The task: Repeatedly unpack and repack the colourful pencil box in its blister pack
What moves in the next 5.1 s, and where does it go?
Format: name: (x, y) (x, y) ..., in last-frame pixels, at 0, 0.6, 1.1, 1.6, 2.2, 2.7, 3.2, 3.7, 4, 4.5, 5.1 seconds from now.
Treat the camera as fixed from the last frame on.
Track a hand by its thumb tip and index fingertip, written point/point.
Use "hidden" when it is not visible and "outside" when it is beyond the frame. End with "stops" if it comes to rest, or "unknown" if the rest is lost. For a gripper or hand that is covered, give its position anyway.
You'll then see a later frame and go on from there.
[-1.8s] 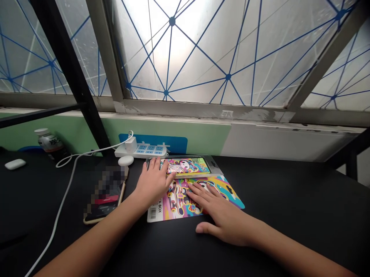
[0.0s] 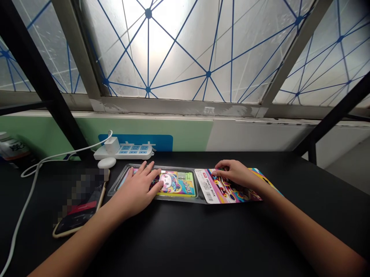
colourful cartoon pencil box with green sides: (163, 183) (172, 191) (175, 193) hidden hidden hidden (177, 167) (180, 180) (180, 180) (182, 181) (177, 186)
printed cardboard backing card: (237, 186) (231, 193) (230, 194) (186, 194) (186, 192) (186, 193) (179, 179) (181, 196) (181, 198) (182, 164) (175, 175)
clear plastic blister tray: (162, 185) (171, 192) (177, 194) hidden hidden hidden (177, 165) (181, 181) (180, 181) (183, 181) (178, 188)
left hand: (162, 182)/(161, 171) (178, 196)/(177, 178) (142, 157)/(151, 156) (125, 154)/(143, 155) (146, 175)/(145, 156) (145, 169)/(143, 161) (131, 152)/(140, 165) (164, 181)/(162, 172) (164, 193)/(162, 168) (161, 193)/(170, 164) (163, 192)/(163, 181)
right hand: (212, 171)/(216, 173) (204, 176)/(207, 177) (212, 185)/(209, 176) (166, 187)/(168, 172) (206, 178)/(203, 174) (203, 180)/(207, 176) (209, 175)/(217, 173) (206, 195)/(199, 180) (199, 191)/(195, 180) (203, 183)/(203, 162) (201, 188)/(195, 181)

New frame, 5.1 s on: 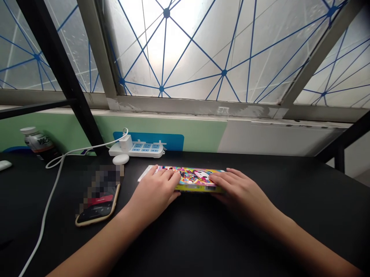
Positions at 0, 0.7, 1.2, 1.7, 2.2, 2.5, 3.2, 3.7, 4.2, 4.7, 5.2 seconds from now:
colourful cartoon pencil box with green sides: (192, 187) hidden hidden hidden (172, 175) (181, 173) (181, 173) (181, 173) (183, 171) (179, 171) (201, 217)
printed cardboard backing card: (188, 175) (190, 184) (214, 183) (238, 182) (268, 184) (229, 225) (185, 214) (188, 204) stops
clear plastic blister tray: (192, 189) (167, 180) (149, 174) (163, 174) (175, 175) (184, 172) stops
left hand: (176, 192)/(177, 181) (186, 196)/(177, 165) (185, 196)/(177, 166) unknown
right hand: (215, 190)/(209, 183) (205, 216)/(194, 185) (204, 219)/(194, 181) (211, 209)/(202, 177) (241, 179)/(218, 169) (202, 234)/(182, 216) (147, 240)/(145, 207) (149, 224)/(155, 205) (193, 175)/(193, 164) (192, 178)/(196, 163) (233, 219)/(225, 215)

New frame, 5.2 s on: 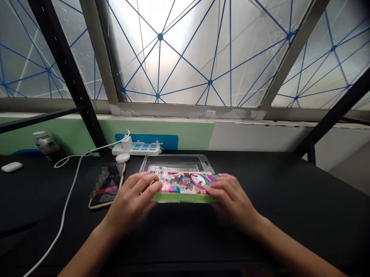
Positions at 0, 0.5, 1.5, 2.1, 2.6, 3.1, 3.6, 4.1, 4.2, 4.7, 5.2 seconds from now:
colourful cartoon pencil box with green sides: (185, 187) (184, 207) (187, 208) (184, 196) (174, 182) (172, 179) (172, 181) (176, 184) (179, 184) (182, 182) (182, 148)
left hand: (157, 192)/(164, 184) (156, 221)/(154, 189) (152, 220)/(150, 193) (154, 206)/(155, 196) (151, 205)/(147, 177) (146, 203)/(144, 176) (146, 201)/(149, 179) (149, 204)/(150, 186) (147, 203)/(150, 186) (141, 199)/(144, 185) (163, 164)/(157, 147)
right hand: (210, 193)/(205, 190) (210, 225)/(205, 196) (221, 223)/(214, 196) (213, 191)/(213, 181) (192, 185)/(191, 177) (180, 180)/(179, 177) (182, 177)/(181, 173) (213, 226)/(207, 195) (217, 215)/(213, 184) (217, 201)/(215, 182) (215, 167)/(210, 156)

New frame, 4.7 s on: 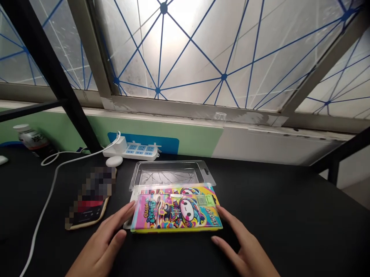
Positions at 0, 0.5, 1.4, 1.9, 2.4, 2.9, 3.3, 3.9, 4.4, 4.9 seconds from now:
colourful cartoon pencil box with green sides: (176, 212) (180, 172) (173, 172) (164, 172) (164, 172) (164, 172) (163, 173) (162, 176) (163, 176) (173, 183)
printed cardboard backing card: (173, 191) (173, 191) (173, 191) (181, 217) (181, 216) (201, 217) (219, 187) (232, 186) (236, 186) (228, 194)
clear plastic blister tray: (172, 174) (172, 174) (172, 174) (172, 174) (172, 174) (172, 174) (167, 176) (161, 178) (162, 178) (173, 185)
left hand: (124, 228)/(132, 205) (153, 190)/(148, 165) (165, 182)/(163, 167) (168, 176)/(166, 164) (164, 177)/(162, 164) (162, 178)/(162, 167) unknown
right hand: (219, 235)/(218, 208) (220, 193)/(216, 176) (197, 202)/(190, 189) (188, 227)/(185, 206) (188, 209)/(191, 197) (203, 190)/(211, 194) (203, 171)/(206, 172) (207, 170)/(207, 174) (211, 169)/(211, 171) (200, 173)/(200, 177)

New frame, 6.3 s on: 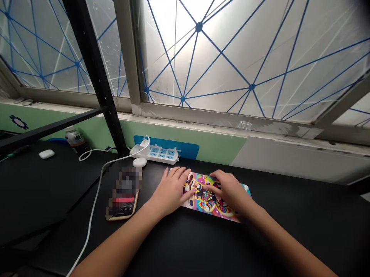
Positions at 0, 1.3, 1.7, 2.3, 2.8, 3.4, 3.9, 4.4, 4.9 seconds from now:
printed cardboard backing card: (208, 195) (200, 204) (202, 203) (209, 181) (203, 185) (234, 194) (254, 200) (267, 236) (205, 214)
clear plastic blister tray: hidden (199, 190) (202, 188) (205, 188) (200, 187) (194, 185) (197, 186) stops
left hand: (193, 191)/(191, 171) (191, 200)/(190, 177) (188, 198)/(193, 174) (191, 187)/(193, 175) (196, 201)/(192, 176) (192, 194)/(184, 172) (195, 195)/(191, 177) (186, 184)/(185, 175) (191, 186)/(191, 176)
right hand: (205, 185)/(209, 180) (210, 203)/(206, 183) (211, 204)/(211, 177) (213, 192)/(213, 183) (197, 207)/(192, 183) (242, 214)/(234, 195) (227, 202)/(213, 187) (247, 245)/(224, 223) (174, 211)/(170, 212)

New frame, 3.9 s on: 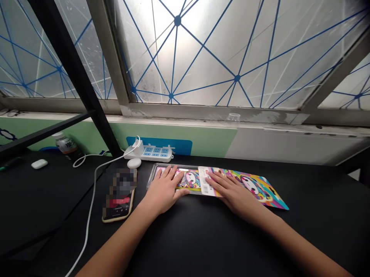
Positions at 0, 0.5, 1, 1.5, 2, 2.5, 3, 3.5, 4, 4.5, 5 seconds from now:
colourful cartoon pencil box with green sides: (185, 178) (182, 179) (182, 179) (179, 176) (181, 173) (188, 174) (197, 211) (204, 227) (203, 236) (191, 216) (199, 216)
printed cardboard backing card: (242, 187) (250, 219) (195, 206) (192, 197) stops
clear plastic blister tray: (184, 179) (191, 174) stops
left hand: (188, 189)/(185, 173) (179, 179)/(179, 171) (184, 181)/(184, 171) (180, 197)/(177, 169) (183, 190)/(179, 166) (167, 177)/(171, 165) (166, 219)/(172, 196) (169, 222)/(166, 188) (170, 226)/(161, 189) (166, 216)/(163, 202) (167, 219)/(163, 191)
right hand: (220, 192)/(206, 179) (237, 230)/(214, 212) (169, 207)/(165, 208) (195, 176)/(196, 173) (197, 177)/(201, 167) (211, 180)/(208, 174) (223, 228)/(218, 213) (231, 226)/(224, 206) (241, 204)/(231, 198) (226, 207)/(225, 205) (223, 206)/(222, 201)

